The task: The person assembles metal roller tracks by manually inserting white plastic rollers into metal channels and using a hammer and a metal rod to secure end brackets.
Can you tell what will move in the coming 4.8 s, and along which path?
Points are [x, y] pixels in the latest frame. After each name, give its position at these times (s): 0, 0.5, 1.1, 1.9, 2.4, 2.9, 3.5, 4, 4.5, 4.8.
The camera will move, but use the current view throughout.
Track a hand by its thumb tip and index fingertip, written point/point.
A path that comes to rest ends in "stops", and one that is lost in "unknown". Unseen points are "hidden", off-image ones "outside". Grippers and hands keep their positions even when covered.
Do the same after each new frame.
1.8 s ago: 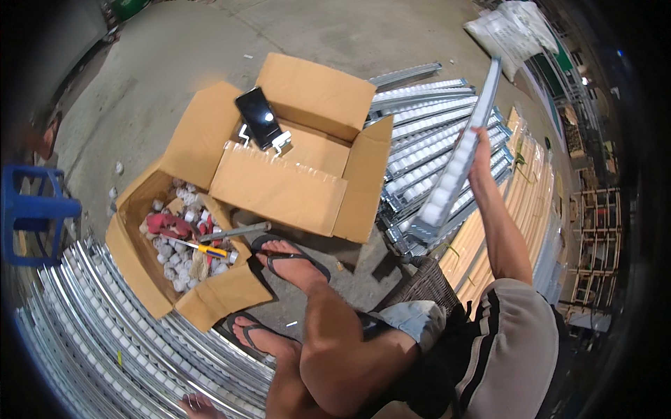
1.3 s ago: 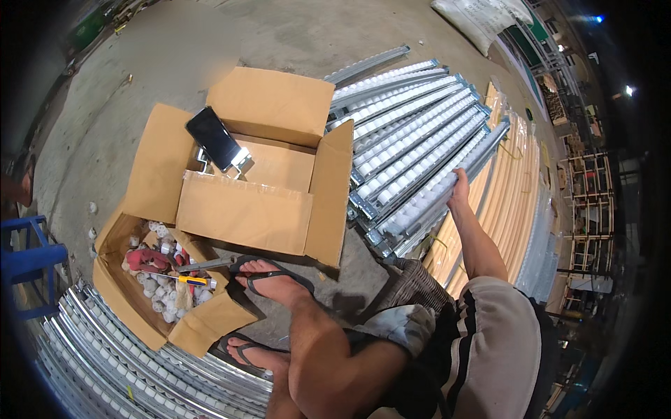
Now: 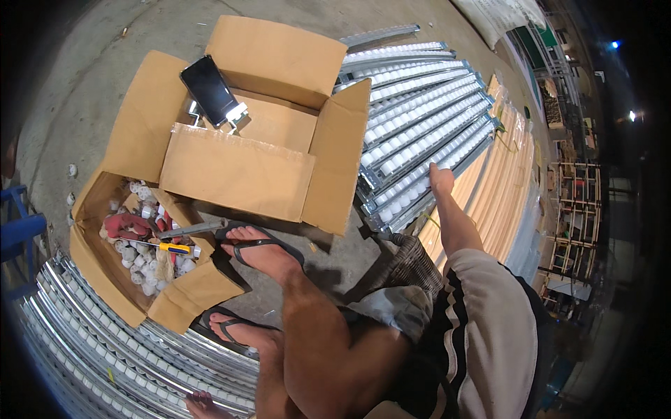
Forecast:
metal roller track with white rollers: hidden hidden hidden outside outside outside outside [151, 350] [168, 321] [175, 332]
left hand: [187, 400]/[187, 392] [186, 395]/[186, 386] [193, 377]/[195, 373] [173, 371]/[160, 387] [166, 376]/[157, 389] [144, 404]/outside [157, 409]/outside [261, 382]/[255, 381] [264, 376]/[258, 376] [254, 367]/[241, 378]
right hand: [431, 162]/[438, 176] [426, 161]/[434, 174] [465, 109]/[464, 104] [198, 231]/[195, 211] [202, 236]/[195, 218] [203, 236]/[196, 219] [204, 240]/[195, 223] [202, 242]/[195, 226] stops

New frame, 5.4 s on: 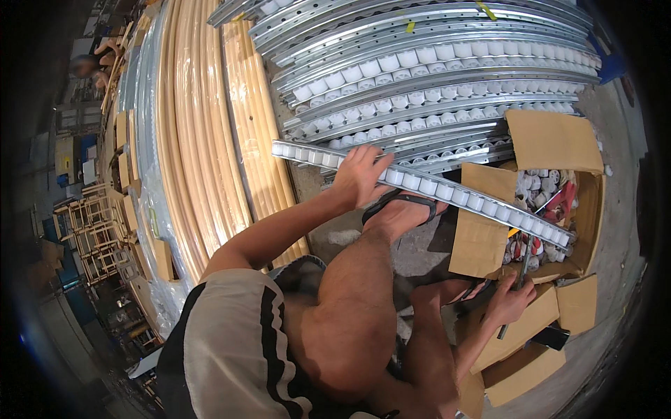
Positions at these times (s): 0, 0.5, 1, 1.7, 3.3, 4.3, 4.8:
metal roller track with white rollers: [425, 186] [420, 186] [455, 189] [496, 218] [436, 206] [425, 206] [430, 210]
left hand: [384, 188]/[392, 156] [291, 172]/[264, 147] [394, 206]/[408, 170] [422, 197]/[433, 173] [370, 201]/[373, 178] stops
right hand: [516, 271]/[528, 279] [516, 269]/[527, 277] [510, 272]/[523, 276] [508, 271]/[520, 275] [536, 246]/[541, 240] [534, 233]/[537, 233] [535, 235]/[537, 235]

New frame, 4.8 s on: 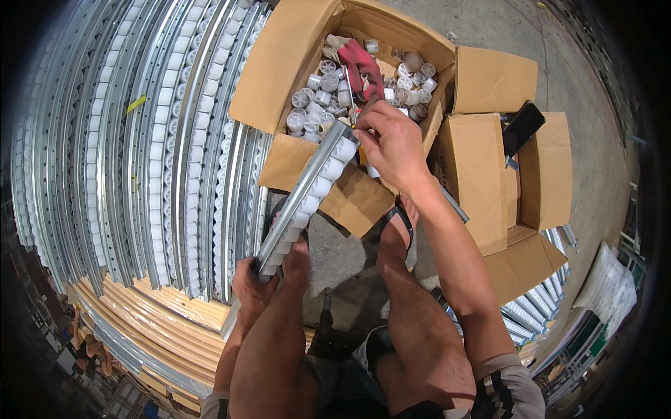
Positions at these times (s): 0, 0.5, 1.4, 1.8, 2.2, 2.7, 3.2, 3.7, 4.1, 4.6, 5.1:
metal roller track with white rollers: [274, 251] [275, 256] [272, 249] [273, 247] [265, 235] [264, 238] [252, 244] [259, 245] [273, 244] stops
hammer with metal handle: [414, 163] [414, 163] [414, 163] [414, 163] [414, 163] [414, 163] [414, 163] [408, 129] [384, 141] stops
red work glove: [358, 61] [358, 61] [358, 61] [358, 61] [359, 62] [399, 26] [369, 50] stops
left hand: [274, 275]/[253, 259] [272, 278]/[257, 259] [289, 252]/[270, 227] [308, 219]/[288, 205] [294, 212]/[276, 202] [294, 218]/[275, 204] [278, 225]/[258, 217] [282, 228]/[262, 217] [295, 235]/[273, 221] [293, 229]/[277, 219] [298, 227]/[281, 218]
right hand: [360, 135]/[363, 130] [375, 111]/[376, 109] [406, 93]/[401, 101] [370, 124]/[372, 124] [382, 92]/[392, 91] [419, 28]/[426, 27] [397, 130]/[407, 120] [398, 130]/[408, 126] [430, 166]/[439, 162] [510, 158]/[518, 166] [499, 119]/[526, 137]

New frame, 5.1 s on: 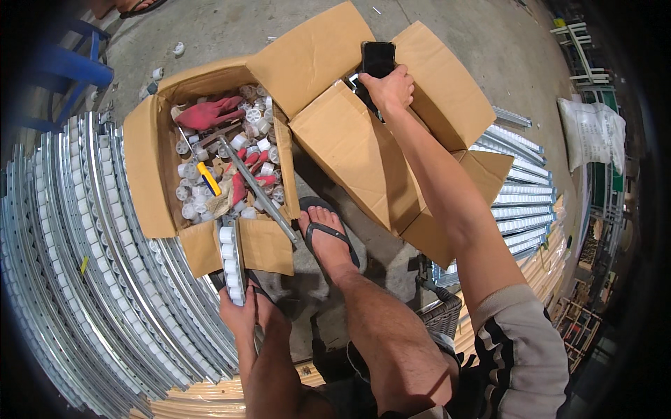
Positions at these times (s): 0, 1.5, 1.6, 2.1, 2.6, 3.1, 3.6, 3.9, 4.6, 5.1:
metal roller track with white rollers: [239, 306] [239, 305] [239, 305] [240, 305] [243, 313] [243, 315] [237, 321] [242, 322] [239, 325] [238, 309]
metal end bracket: hidden hidden hidden hidden [436, 138] [277, 204] [222, 211] [228, 207] [225, 213] [260, 200]
left hand: [250, 287]/[234, 286] [248, 287]/[235, 287] [249, 288]/[235, 287] [252, 288]/[235, 285] [251, 268]/[224, 260] [249, 240]/[226, 240] [248, 263]/[221, 261] [254, 273]/[226, 261] [259, 270]/[219, 262] [249, 243]/[214, 240]
right hand: [359, 77]/[399, 72] [335, 177]/[350, 169] [367, 128]/[378, 122] [387, 129]/[388, 123] [432, 162]/[438, 139] [280, 189]/[292, 196] [218, 195]/[235, 200] [226, 192]/[247, 195] [229, 195]/[237, 197] [256, 193]/[274, 193]

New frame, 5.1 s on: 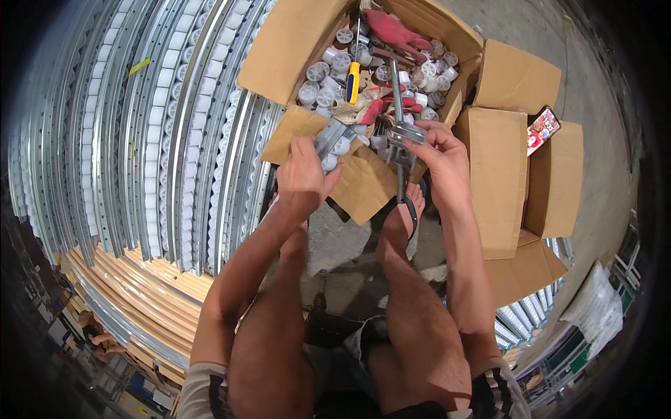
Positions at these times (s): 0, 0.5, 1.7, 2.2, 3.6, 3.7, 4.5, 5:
metal roller track with white rollers: [279, 220] [280, 219] [285, 231] [287, 233] [275, 211] [274, 211] [270, 203] [273, 214]
metal end bracket: [405, 145] [410, 156] [358, 119] [362, 122] [352, 115] [352, 116] [329, 107] [340, 112]
left hand: [340, 167]/[310, 139] [328, 188]/[307, 168] [326, 205]/[314, 177] [327, 205]/[315, 176] [322, 193]/[303, 173] [318, 190]/[302, 173] [333, 131]/[289, 131] [340, 144]/[294, 142]
right hand: [408, 136]/[423, 150] [418, 129]/[422, 130] [371, 101]/[376, 95] [371, 102]/[377, 97] [358, 102]/[358, 86] [358, 99]/[357, 83] [338, 86]/[347, 83] [340, 94]/[355, 89]

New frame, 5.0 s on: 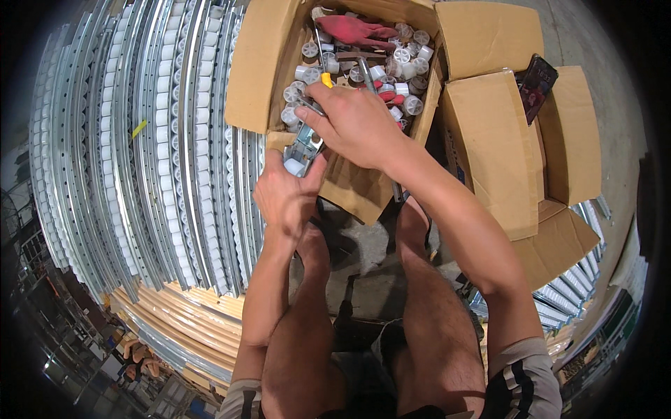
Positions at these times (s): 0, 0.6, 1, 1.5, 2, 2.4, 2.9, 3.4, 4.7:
metal roller track with white rollers: [277, 235] [278, 241] [278, 241] [277, 239] [277, 234] [280, 231] [269, 227] [272, 231] [297, 227]
hammer with metal handle: [383, 118] [383, 118] [383, 118] [383, 118] [383, 118] [393, 119] [434, 90] [427, 100] [425, 133]
metal end bracket: [309, 130] [309, 134] [309, 132] [310, 131] [312, 126] [315, 125] [317, 122] [319, 127] [348, 124]
left hand: [324, 157]/[285, 165] [326, 164]/[287, 172] [327, 164]/[287, 170] [327, 159]/[282, 148] [326, 155]/[295, 145] [329, 148]/[293, 138] [328, 146]/[295, 140] [337, 150]/[284, 128] [299, 249]/[280, 238]
right hand: [302, 113]/[320, 103] [302, 116]/[309, 99] [299, 114]/[307, 97] [303, 113]/[309, 96] [337, 113]/[333, 95] [382, 116]/[389, 104] [440, 108]/[427, 96] [435, 117]/[425, 107] [430, 134]/[422, 128]

